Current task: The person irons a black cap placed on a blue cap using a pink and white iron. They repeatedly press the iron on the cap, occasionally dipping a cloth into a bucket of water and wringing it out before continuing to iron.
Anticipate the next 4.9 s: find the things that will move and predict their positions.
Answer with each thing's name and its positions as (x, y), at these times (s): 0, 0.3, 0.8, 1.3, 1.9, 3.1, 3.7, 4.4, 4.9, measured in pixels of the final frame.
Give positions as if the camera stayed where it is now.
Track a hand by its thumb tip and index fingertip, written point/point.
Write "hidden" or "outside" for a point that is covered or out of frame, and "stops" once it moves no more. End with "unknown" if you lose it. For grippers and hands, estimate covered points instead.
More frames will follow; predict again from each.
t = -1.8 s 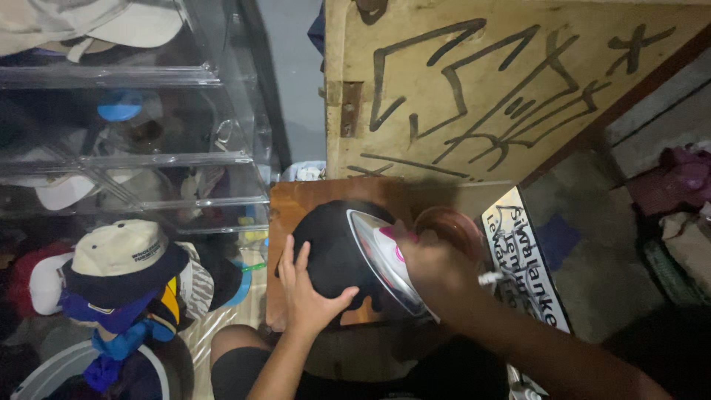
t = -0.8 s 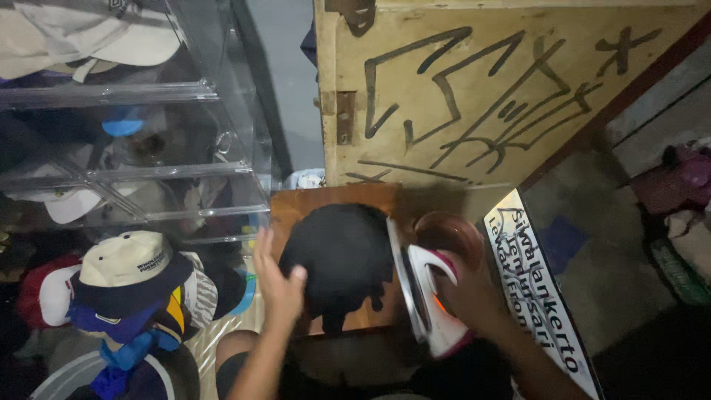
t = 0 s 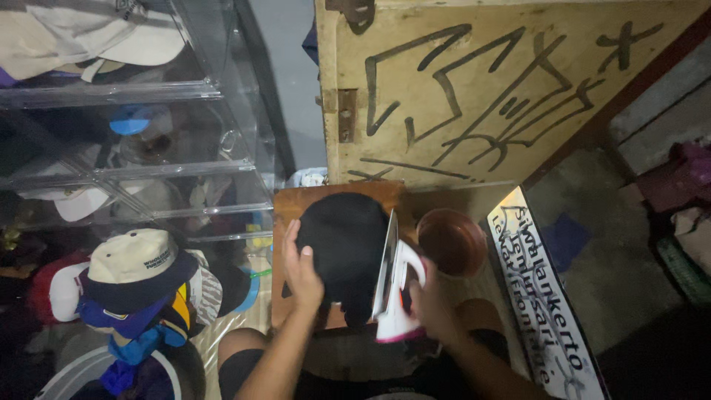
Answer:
pink and white iron: (397, 283) (399, 272) (420, 237) (364, 218) (363, 212) (430, 207) (436, 248) (433, 265) (412, 248)
black cloth: (342, 251) (337, 238) (345, 241) (333, 236) (324, 225) (345, 239) (352, 264) (351, 266) (341, 258)
left hand: (308, 254)/(299, 229) (330, 277)/(300, 249) (352, 278)/(311, 236) (363, 284)/(314, 218) (366, 273)/(353, 259) (349, 283)/(327, 255) (311, 282)/(282, 248) (295, 252)/(297, 225) (302, 260)/(295, 228)
right hand: (414, 286)/(417, 264) (415, 278)/(419, 255) (425, 221)/(426, 211) (394, 208)/(390, 214) (385, 210)/(376, 188) (437, 195)/(423, 192) (445, 251)/(434, 227) (438, 258)/(433, 238) (421, 248)/(408, 235)

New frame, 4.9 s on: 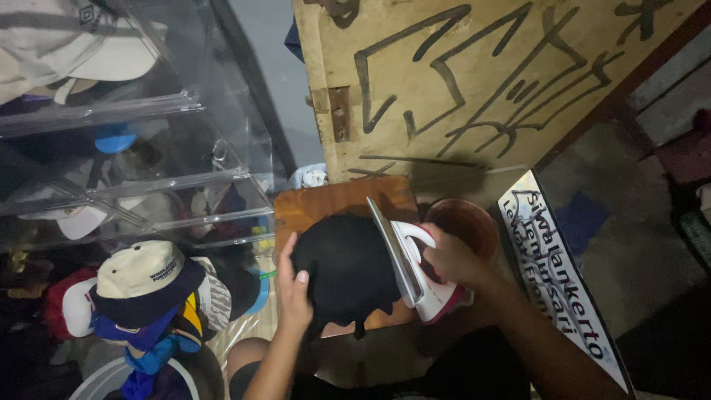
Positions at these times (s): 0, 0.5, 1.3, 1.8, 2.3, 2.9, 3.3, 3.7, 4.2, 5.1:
pink and white iron: (417, 264) (411, 247) (409, 251) (415, 271) (420, 199) (385, 185) (384, 191) stops
black cloth: (344, 270) (346, 273) (348, 279) (345, 281) (354, 283) (356, 275) (354, 276) (349, 266) (373, 289) (290, 269)
left hand: (302, 279)/(294, 243) (293, 290)/(289, 252) (299, 288)/(286, 260) (290, 272)/(295, 237) (307, 264)/(299, 237) (294, 248)/(297, 225) (312, 225)/(312, 237) (284, 209)/(285, 210) (333, 285)/(327, 259) (298, 287)/(267, 251)
right hand: (428, 255)/(414, 240) (425, 239)/(405, 223) (422, 243)/(402, 230) (426, 264)/(410, 245) (427, 211)/(435, 206) (388, 204)/(396, 200) (392, 222)/(396, 216) (401, 201)/(399, 204) (437, 265)/(428, 247) (318, 272)/(300, 229)

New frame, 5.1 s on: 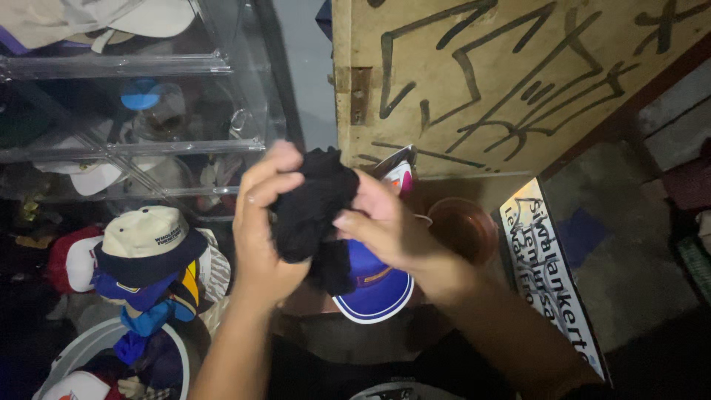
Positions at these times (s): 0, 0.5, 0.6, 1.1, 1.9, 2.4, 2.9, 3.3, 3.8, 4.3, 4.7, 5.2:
black cloth: (315, 211) (297, 259) (302, 260) (296, 248) (296, 248) (296, 248) (296, 248) (296, 248) (296, 248) (296, 248) (300, 256) (284, 263)
blue cap with white trim: (374, 283) (374, 283) (374, 283) (371, 249) (377, 238) (373, 253) (371, 256) (367, 257) (370, 256) (373, 250) (376, 336) (376, 336)
left hand: (322, 226)/(298, 188) (295, 262)/(286, 248) (303, 272)/(293, 251) (324, 227)/(332, 206) (321, 216)/(342, 201) (339, 292)/(324, 226) (341, 290)/(329, 228) (309, 286)/(312, 259) (330, 288)/(330, 283) (337, 295)/(335, 292) (312, 274)/(303, 255) (265, 263)/(269, 256)
right hand: (336, 224)/(321, 186) (395, 209)/(393, 191) (406, 213)/(405, 197) (421, 222)/(408, 220) (413, 199)/(382, 196) (411, 276)/(404, 221) (408, 281)/(403, 222) (427, 281)/(427, 262) (411, 276)/(406, 276) (406, 277)/(405, 281) (407, 280)/(408, 267) (438, 257)/(441, 247)

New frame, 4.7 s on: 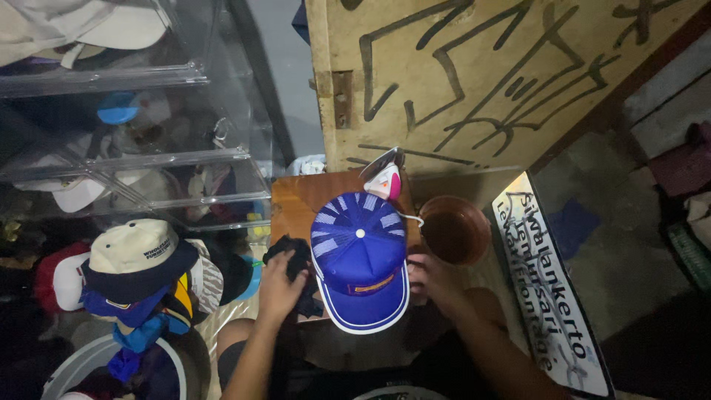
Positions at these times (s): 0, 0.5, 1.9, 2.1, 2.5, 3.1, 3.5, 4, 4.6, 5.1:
black cloth: (291, 262) (272, 272) (383, 243) (397, 237) (375, 239) (356, 261) (353, 259) (360, 261) stops
left hand: (305, 279)/(295, 260) (255, 271)/(258, 264) (203, 206)/(220, 183) (148, 229)/(181, 176) (198, 186)/(215, 184) (300, 234)/(299, 239) (280, 246)/(281, 250) (305, 257)/(301, 262) (278, 250)/(274, 238) (345, 232)/(340, 208)
right hand: (400, 281)/(401, 267) (429, 256)/(433, 246) (624, 139)/(644, 129) (705, 101)/(710, 90) (525, 102)/(556, 93) (403, 202)/(404, 208) (410, 215)/(415, 216) (403, 216)/(398, 218) (435, 226)/(429, 235) (407, 241)/(405, 211)

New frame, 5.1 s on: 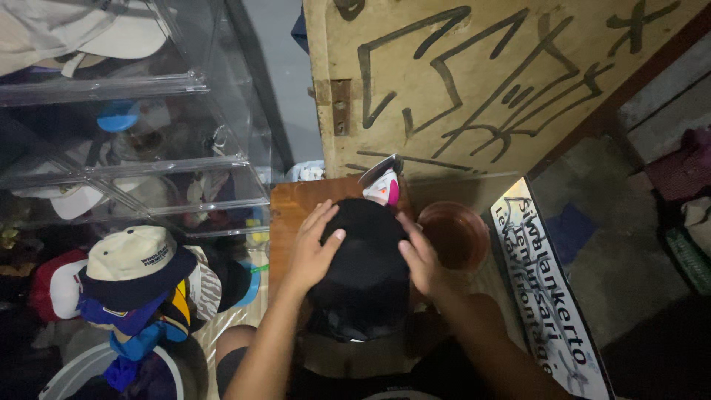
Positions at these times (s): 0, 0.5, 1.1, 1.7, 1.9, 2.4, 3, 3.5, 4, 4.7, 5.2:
left hand: (342, 238)/(338, 213) (318, 235)/(321, 214) (358, 300)/(332, 238) (365, 309)/(347, 254) (360, 307)/(357, 268) (362, 303)/(359, 267) (355, 262)/(335, 220) (309, 303)/(294, 288) (333, 351)/(320, 342) (332, 343)/(308, 326) (331, 343)/(325, 325)
right hand: (405, 247)/(403, 217) (408, 239)/(392, 211) (402, 268)/(406, 220) (372, 302)/(379, 244) (377, 301)/(376, 262) (378, 299)/(374, 263) (374, 261)/(377, 222) (430, 263)/(431, 249) (418, 333)/(418, 322) (416, 321)/(416, 305) (412, 323)/(410, 308)

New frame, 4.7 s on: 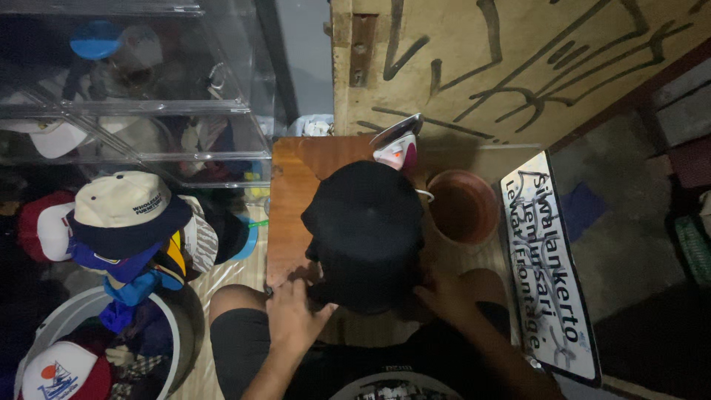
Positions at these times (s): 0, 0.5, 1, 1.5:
left hand: (333, 312)/(309, 294) (332, 312)/(326, 293) (337, 317)/(333, 312) (320, 299)/(314, 302)
right hand: (420, 296)/(422, 280) (417, 298)/(414, 282) (412, 306)/(409, 311) (430, 281)/(421, 275)

